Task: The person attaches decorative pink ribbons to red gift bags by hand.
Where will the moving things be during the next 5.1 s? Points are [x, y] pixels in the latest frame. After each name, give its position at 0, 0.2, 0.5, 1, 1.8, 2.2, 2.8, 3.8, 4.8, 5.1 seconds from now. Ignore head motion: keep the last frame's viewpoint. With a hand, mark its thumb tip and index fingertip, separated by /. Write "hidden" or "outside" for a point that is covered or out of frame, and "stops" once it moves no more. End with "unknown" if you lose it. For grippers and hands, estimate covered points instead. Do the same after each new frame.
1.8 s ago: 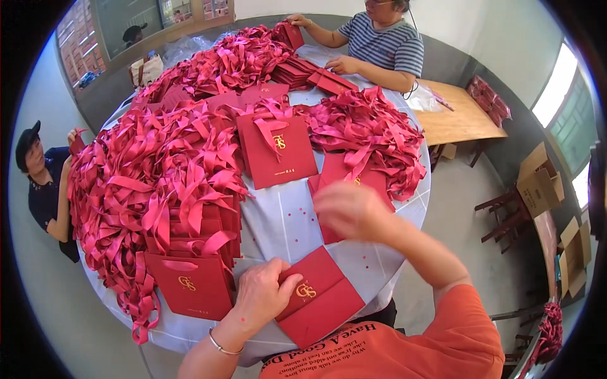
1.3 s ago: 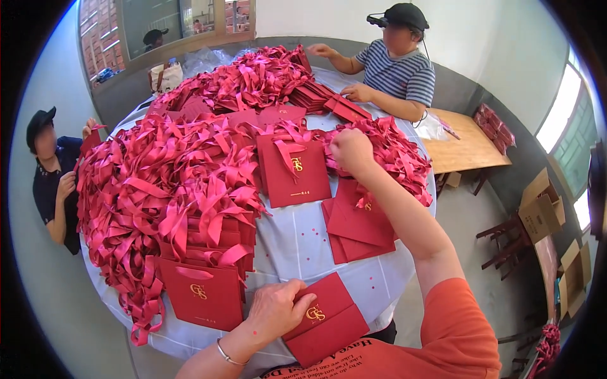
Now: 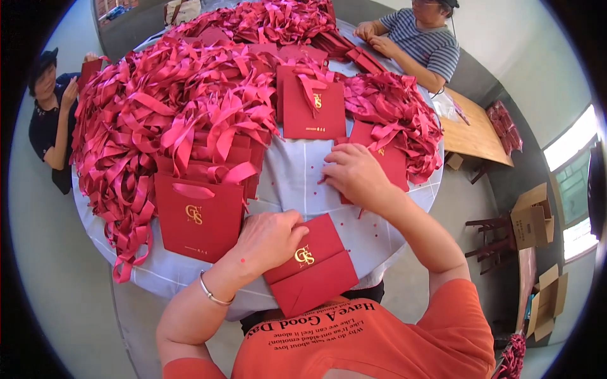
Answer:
red gift bag with gold logo: [309, 263] [310, 264] [320, 268] [314, 266] [321, 266] [319, 262] [318, 263] [318, 265] [334, 276] [332, 278]
pink satin ribbon: hidden [345, 184] [387, 203] [392, 207] [390, 204] [390, 203] [390, 205] [387, 204] [379, 251] [369, 255]
left hand: [305, 230]/[292, 228] [302, 229]/[296, 228] [310, 245]/[313, 239] [308, 241]/[317, 233] [318, 244]/[326, 239] [317, 242]/[327, 237] [309, 239]/[324, 239] [313, 243]/[326, 235] [329, 263]/[331, 258] [327, 260]/[327, 254]
right hand: [331, 180]/[327, 169] [339, 188]/[339, 184] [346, 223]/[348, 216] [338, 226]/[344, 215] [337, 232]/[341, 226] [354, 232]/[360, 225] [340, 247]/[343, 241] [330, 240]/[338, 235] [331, 254]/[350, 251] [329, 245]/[337, 248]

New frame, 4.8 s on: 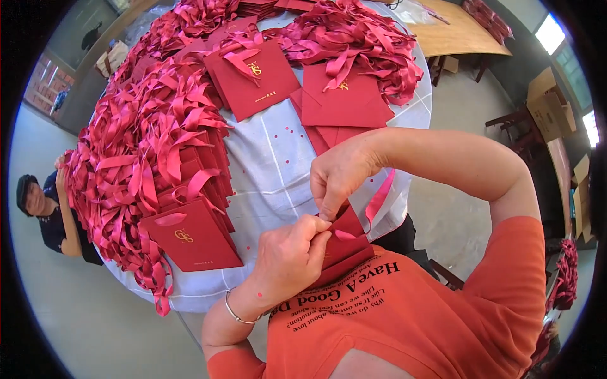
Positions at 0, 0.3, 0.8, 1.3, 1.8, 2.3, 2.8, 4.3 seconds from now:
pink satin ribbon: [377, 204] [370, 209] [349, 221] [336, 221] [343, 214] [338, 226] [359, 220] [337, 222]
left hand: [325, 233]/[323, 229] [322, 231]/[318, 226] [316, 223]/[313, 218] [315, 218]/[309, 215] [314, 212]/[312, 208] [316, 213]/[321, 203] [319, 210]/[321, 208] [310, 219]/[310, 201]
right hand: [322, 225]/[345, 213] [319, 214]/[332, 212] [297, 152]/[302, 156] [309, 157]/[313, 151] [373, 220]/[379, 214] [379, 266]/[362, 262] [383, 246]/[380, 234] [387, 153]/[379, 147]

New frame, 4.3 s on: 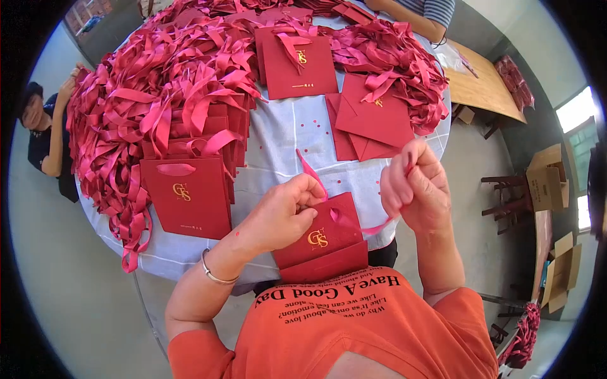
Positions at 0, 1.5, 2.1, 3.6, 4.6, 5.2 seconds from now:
red gift bag with gold logo: [319, 240] [333, 242] [330, 240] [326, 243] [322, 241] [328, 243]
pink satin ribbon: [346, 221] [343, 196] [331, 190] [330, 190] [321, 178] [323, 181]
left hand: [313, 213]/[319, 196] [304, 221]/[308, 220] [305, 218]/[308, 223] [294, 222]/[311, 229] [291, 219]/[304, 224] [291, 219]/[304, 219]
right hand: [417, 168]/[411, 161] [353, 201]/[357, 200] [330, 233]/[331, 225] [322, 234]/[322, 229] [309, 222]/[313, 218] [315, 222]/[321, 219]

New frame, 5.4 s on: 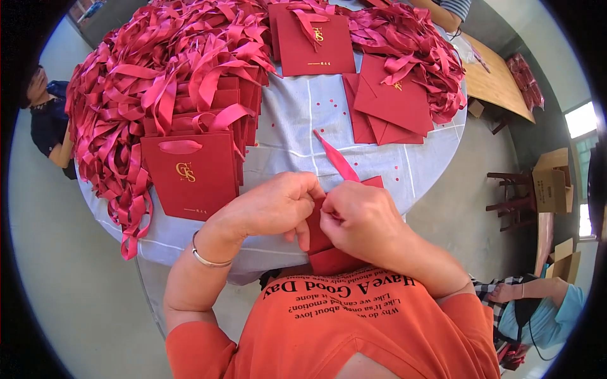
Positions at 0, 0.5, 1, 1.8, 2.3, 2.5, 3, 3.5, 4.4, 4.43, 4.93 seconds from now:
red gift bag with gold logo: [343, 230] [349, 230] [350, 229] [353, 231] [332, 222] [319, 210] [288, 217] [299, 214] [303, 211] stops
pink satin ribbon: [341, 165] [358, 242] [369, 242] [344, 217] [344, 192] [352, 186] [322, 194] [342, 193] [351, 198] stops
left hand: [304, 206]/[319, 206] [305, 212]/[318, 212] [313, 221]/[310, 211] [315, 222]/[311, 209] [314, 180]/[323, 177] [324, 160]/[330, 161] [299, 173]/[302, 179] [329, 170]/[334, 177] [306, 217]/[295, 168] stops
right hand: [327, 211]/[331, 206] [340, 196]/[337, 185] [327, 208]/[309, 197] [319, 142]/[323, 129] [378, 210]/[374, 203] [362, 232]/[360, 224] [346, 179]/[333, 167] [377, 195]/[375, 185] [390, 189]/[380, 180] [389, 189]/[381, 180] [400, 178]/[398, 179]

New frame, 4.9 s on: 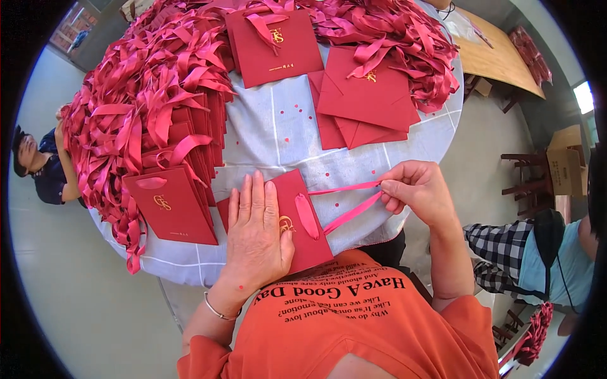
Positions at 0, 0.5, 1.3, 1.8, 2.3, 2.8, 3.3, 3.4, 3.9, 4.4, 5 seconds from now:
red gift bag with gold logo: [280, 226] [284, 227] [292, 206] [310, 222] [305, 233] [309, 234] [302, 238] [304, 236] [297, 235] [306, 234] [311, 235]
pink satin ribbon: [330, 207] [330, 206] [298, 133] [308, 146] [295, 144] [296, 148] [286, 148] [292, 146] [281, 156] [283, 159] [287, 159]
pink satin ribbon: hidden hidden hidden hidden hidden [357, 43] [409, 160] [371, 214] [322, 220] [317, 219] [326, 217]
left hand: [284, 233]/[268, 183] [291, 240]/[265, 194] [268, 207]/[253, 183] [314, 202]/[310, 183] [308, 201]/[301, 182] [315, 201]/[309, 183] [299, 194]/[295, 181] [299, 191]/[300, 187] [281, 200]/[290, 200] [291, 209]/[305, 205] [304, 208]/[315, 204]
right hand: [381, 182]/[379, 183] [383, 173]/[375, 172] [327, 130]/[330, 84] [337, 193]/[348, 167] [358, 136]/[361, 125] [351, 70]/[349, 63] [469, 40]/[459, 9] [377, 162]/[368, 153] [328, 227]/[330, 218] [323, 225]/[325, 216] [333, 223]/[335, 216]

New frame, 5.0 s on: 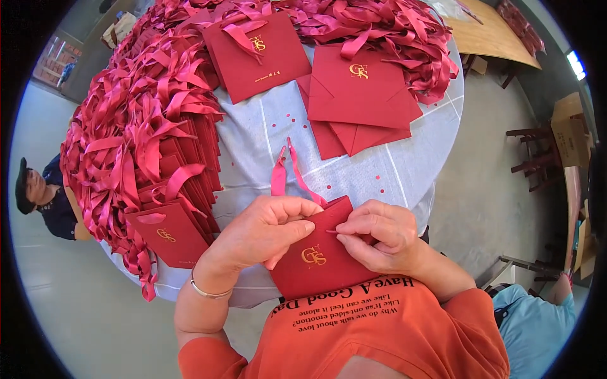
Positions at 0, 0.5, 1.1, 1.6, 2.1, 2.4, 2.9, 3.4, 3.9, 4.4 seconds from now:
red gift bag with gold logo: [321, 251] [320, 251] [321, 252] [321, 260] [321, 262] stops
pink satin ribbon: [286, 174] [287, 173] [287, 173] [283, 177] [286, 185] [292, 191] [293, 188] [294, 186] [297, 187] [299, 183]
pink satin ribbon: [334, 232] [333, 225] [329, 223] [352, 234] [373, 245] [377, 257] [352, 254] [344, 220] [344, 222] [344, 217]
left hand: [310, 225]/[322, 218] [309, 224]/[322, 218] [310, 227]/[321, 221] [321, 232]/[317, 222] [330, 235]/[318, 226] [338, 248]/[324, 238] [335, 243]/[322, 235] [334, 233]/[322, 230] [341, 236]/[327, 225] [341, 234]/[328, 223]
right hand: [342, 236]/[344, 230] [344, 227]/[343, 223] [335, 228]/[341, 226] [338, 225]/[338, 212] [326, 222]/[353, 213] [338, 242]/[357, 232] [323, 201]/[335, 207] [304, 141]/[312, 140] [292, 162]/[311, 162] [299, 148]/[310, 148]

